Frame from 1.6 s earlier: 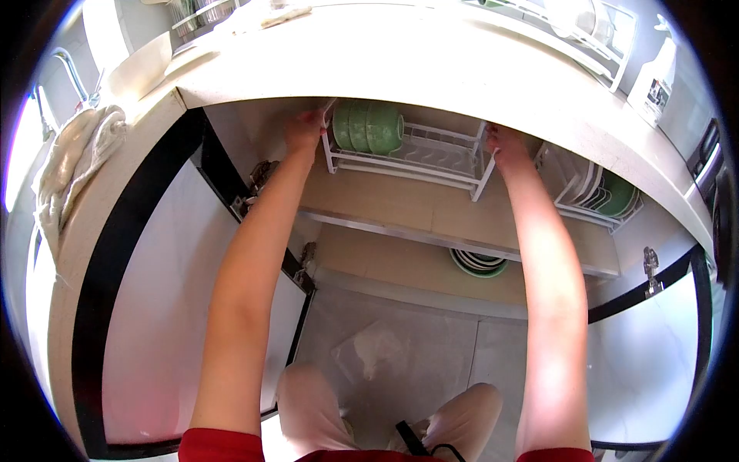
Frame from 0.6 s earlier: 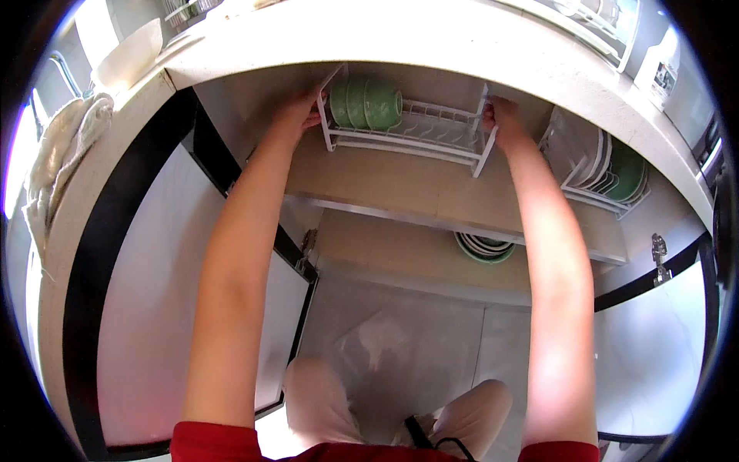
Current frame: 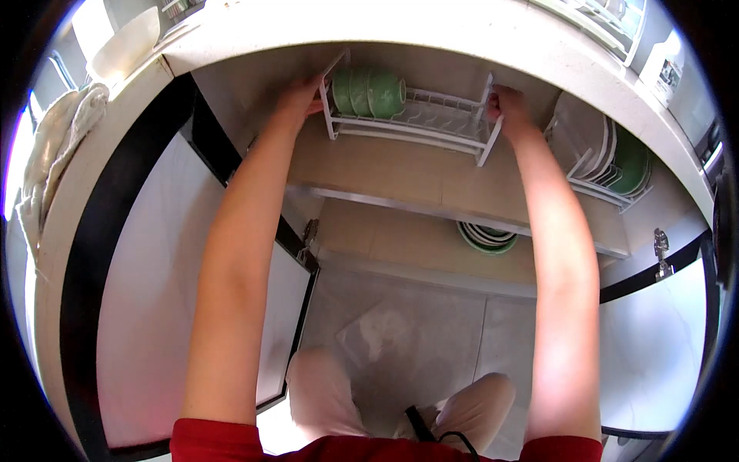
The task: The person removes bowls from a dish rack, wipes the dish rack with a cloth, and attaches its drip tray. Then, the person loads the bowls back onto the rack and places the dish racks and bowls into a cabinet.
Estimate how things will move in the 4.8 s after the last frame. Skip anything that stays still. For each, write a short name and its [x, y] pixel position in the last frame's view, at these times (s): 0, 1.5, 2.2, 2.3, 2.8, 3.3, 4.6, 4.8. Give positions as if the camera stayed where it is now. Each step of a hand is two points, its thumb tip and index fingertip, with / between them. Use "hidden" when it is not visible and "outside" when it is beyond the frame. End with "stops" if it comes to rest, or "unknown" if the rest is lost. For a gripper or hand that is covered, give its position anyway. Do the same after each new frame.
white dish rack with green bowls: [410, 112] [460, 121] [468, 121] [468, 122] [466, 124] [460, 118] [466, 122] [471, 127]
white dish rack with plates: [600, 156] [591, 155] [600, 160] [599, 161] [599, 163] [590, 162] [593, 167] [590, 176]
left hand: [320, 74]/[322, 78] [386, 77]/[387, 86] [396, 72]/[396, 83] [395, 73]/[393, 82] [392, 74]/[393, 83] [391, 74]/[389, 83] [411, 94]/[395, 84] [416, 120]/[405, 100]
right hand: [492, 85]/[492, 91] [546, 118]/[549, 98] [544, 182]/[561, 173] [542, 179]/[558, 171] [548, 182]/[563, 171] [617, 212]/[630, 200] [611, 218]/[624, 204] [592, 236]/[598, 221]

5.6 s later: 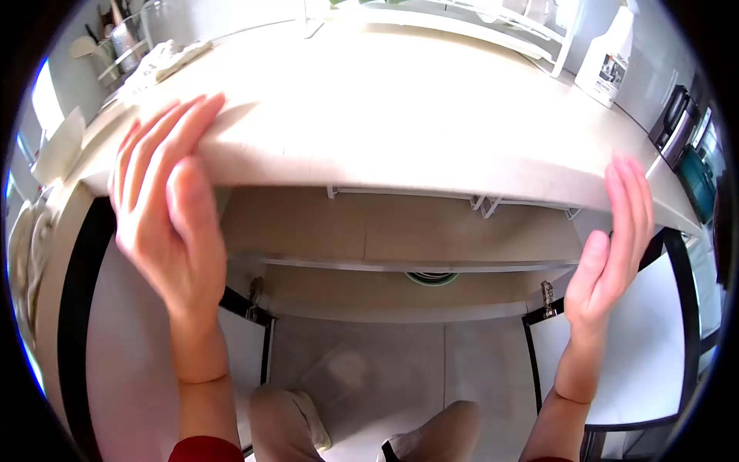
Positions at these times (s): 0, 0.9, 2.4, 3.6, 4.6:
white dish rack with green and white bowls: [445, 17] [445, 17] [436, 13] outside [403, 258]
left hand: [194, 157]/[210, 110] [180, 37]/[206, 5] outside unknown
right hand: [600, 228]/[616, 180] [654, 153]/[641, 105] outside unknown

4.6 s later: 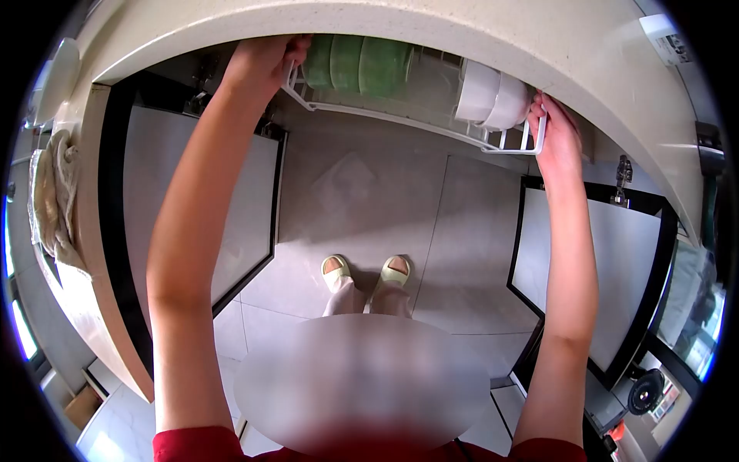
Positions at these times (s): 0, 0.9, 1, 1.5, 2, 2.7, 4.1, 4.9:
white dish rack with green and white bowls: [416, 90] [420, 89] [418, 89] hidden hidden hidden [421, 69] [421, 69]
white bowl: [58, 81] [58, 81] [58, 81] [58, 81] [58, 81] [59, 78] [454, 154] [425, 62]
left hand: [305, 10]/[298, 23] outside/[318, 0] outside/[320, 0] [288, 12]/[295, 7] [204, 318]/[217, 294] unknown
right hand: [545, 96]/[543, 95] [557, 68]/[548, 62] [554, 67]/[546, 62] [550, 87]/[559, 85] [437, 205]/[418, 189] unknown

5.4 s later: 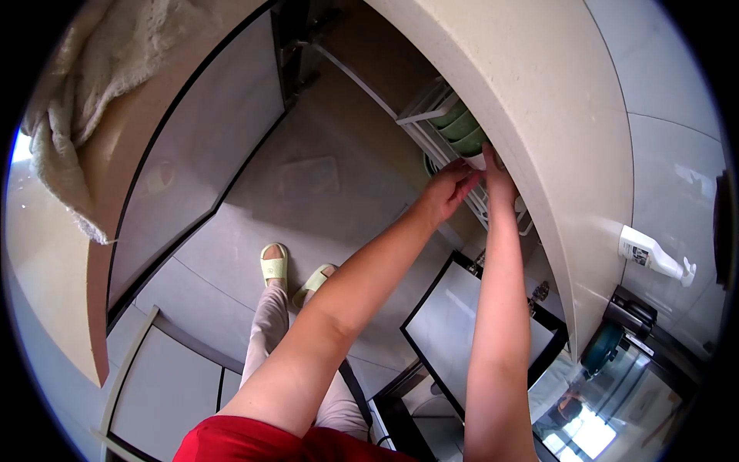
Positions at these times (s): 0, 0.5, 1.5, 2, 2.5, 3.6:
left hand: [464, 166]/[470, 161] [433, 289]/[432, 267] unknown
right hand: [482, 149]/[507, 142] [424, 264]/[407, 260] unknown

